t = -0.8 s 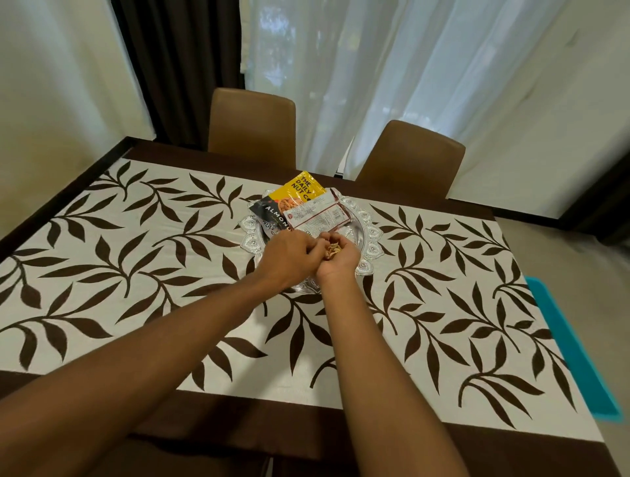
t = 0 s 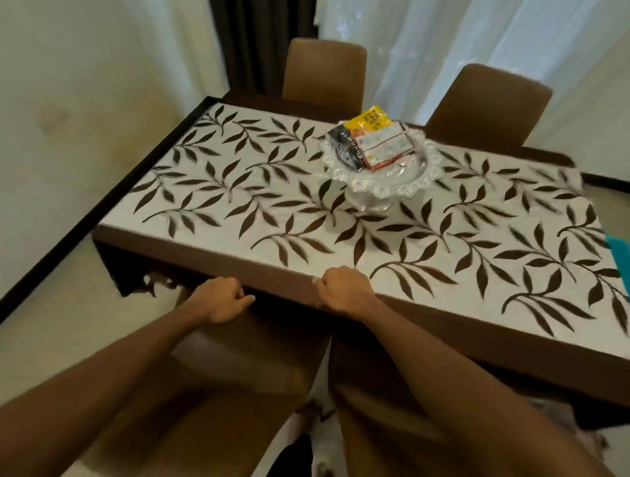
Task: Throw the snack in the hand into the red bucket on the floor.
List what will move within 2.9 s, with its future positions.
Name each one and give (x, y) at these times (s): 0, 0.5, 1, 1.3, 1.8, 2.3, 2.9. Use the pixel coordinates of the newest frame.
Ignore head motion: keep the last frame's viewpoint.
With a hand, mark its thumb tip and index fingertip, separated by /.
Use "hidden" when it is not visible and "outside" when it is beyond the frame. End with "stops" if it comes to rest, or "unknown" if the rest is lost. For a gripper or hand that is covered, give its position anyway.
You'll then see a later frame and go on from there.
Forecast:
left hand: (255, 294)/(228, 310) (19, 393)/outside outside outside (9, 259)/outside (92, 193)/(72, 191) (181, 200)/(177, 206)
right hand: (314, 275)/(329, 290) (152, 373)/(175, 381) outside (2, 331)/(5, 343) (57, 247)/(58, 256) (126, 197)/(119, 200) (188, 203)/(183, 206)

